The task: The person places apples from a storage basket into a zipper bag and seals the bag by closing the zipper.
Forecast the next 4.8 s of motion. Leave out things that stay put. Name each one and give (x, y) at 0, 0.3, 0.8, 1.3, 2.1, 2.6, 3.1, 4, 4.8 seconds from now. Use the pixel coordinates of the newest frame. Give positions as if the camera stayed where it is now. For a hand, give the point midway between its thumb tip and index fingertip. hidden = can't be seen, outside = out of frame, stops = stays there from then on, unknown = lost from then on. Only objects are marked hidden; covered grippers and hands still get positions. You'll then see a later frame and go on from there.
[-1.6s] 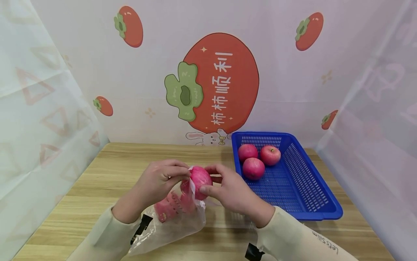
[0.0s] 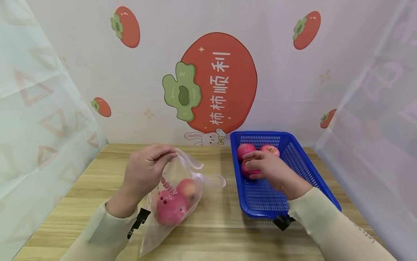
clear zipper bag: (173, 200) (174, 203) (176, 206) stops
deep pink apple: (171, 210) (172, 216) (172, 218) (174, 221) (174, 221) (174, 221) (174, 221) (174, 221) (171, 223)
red apple with stem: (250, 169) (250, 169) (250, 169) (250, 168) (248, 167) (250, 163) (250, 153) (225, 170) (210, 180)
left hand: (176, 156) (179, 162) (179, 167) (182, 171) stops
right hand: (244, 162) (260, 156) (262, 159) (254, 164) (251, 163) (252, 158) (253, 150) (226, 167) (209, 179)

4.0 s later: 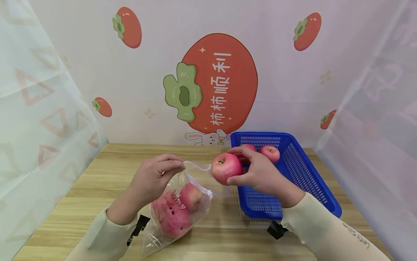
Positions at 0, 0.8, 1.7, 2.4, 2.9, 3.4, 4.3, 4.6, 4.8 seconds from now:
red apple with stem: (227, 169) (211, 180) (200, 181) (172, 197) stops
right hand: (227, 167) (209, 179) (197, 179) (201, 176) (242, 143) (275, 144) (278, 150) (277, 154) (275, 157)

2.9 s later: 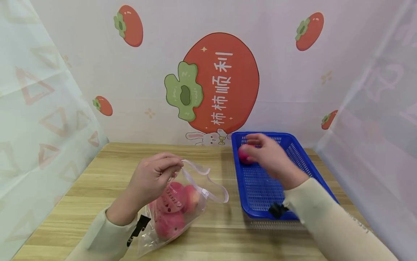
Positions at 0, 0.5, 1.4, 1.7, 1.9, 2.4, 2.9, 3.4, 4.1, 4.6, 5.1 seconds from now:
deep pink apple: (169, 225) (170, 225) (171, 224) (171, 224) (171, 225) (170, 225) (171, 224) (171, 224) (171, 224) (162, 229) (161, 229)
pale red-yellow apple: (271, 155) (271, 155) (268, 158) (269, 158) (268, 159) (267, 158) (267, 158) (273, 150) (260, 147) (237, 160) (225, 173)
right hand: (244, 143) (277, 144) (279, 150) (278, 154) (276, 157) (269, 156) (268, 157) (272, 148) (259, 146) (236, 160) (224, 171)

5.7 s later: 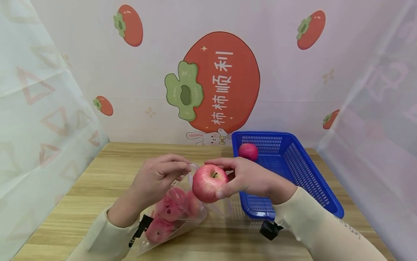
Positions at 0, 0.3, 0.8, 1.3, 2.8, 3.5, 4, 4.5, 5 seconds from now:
deep pink apple: (160, 231) (160, 230) (158, 230) (153, 230) (152, 228) (153, 227) stops
pale red-yellow apple: (210, 183) (204, 180) (196, 185) (190, 193) (203, 205) (206, 206) (202, 207) stops
right hand: (209, 179) (202, 178) (194, 185) (201, 183) (258, 143) (261, 145) (253, 149) (251, 148) (248, 147)

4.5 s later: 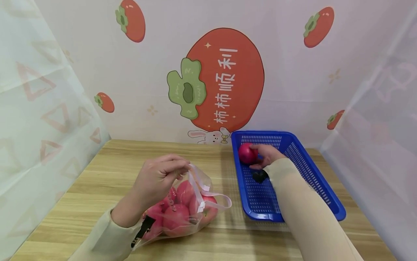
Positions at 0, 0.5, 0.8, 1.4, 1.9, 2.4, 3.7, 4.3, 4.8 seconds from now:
pale red-yellow apple: (205, 208) (204, 208) (204, 208) (204, 209) (204, 210) (204, 211) (203, 219) stops
dark red apple: (248, 153) (247, 153) (248, 151) (249, 144) (244, 146) (224, 171) (197, 188) (179, 198) (180, 198)
right hand: (254, 148) (250, 147) (252, 145) (255, 138) (248, 140) (227, 165) (194, 187) (202, 191) (209, 197)

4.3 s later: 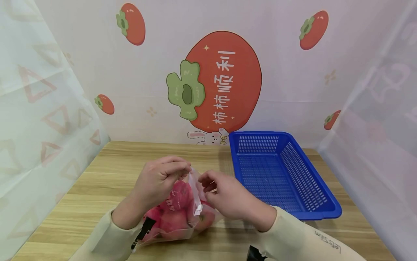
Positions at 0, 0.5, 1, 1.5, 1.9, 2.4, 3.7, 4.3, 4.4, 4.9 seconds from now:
clear zipper bag: (179, 210) (180, 210) (179, 210) (192, 207) (196, 205) (203, 203) (196, 222) (202, 231) (204, 231) (202, 227)
pale red-yellow apple: (202, 217) (202, 217) (201, 216) (203, 220) (206, 211) (211, 207) (204, 248) (234, 253) (239, 252) (236, 242)
dark red apple: (179, 196) (180, 196) (178, 195) (181, 194) (191, 195) (194, 194) hidden hidden hidden hidden
left hand: (188, 171) (188, 171) (185, 169) (171, 164) (157, 177) (166, 206) (186, 192) (197, 199) (198, 199) (194, 193)
right hand: (201, 190) (208, 196) (207, 194) (225, 179) (233, 173) (238, 168) (201, 203) (200, 203) (201, 203) (204, 203)

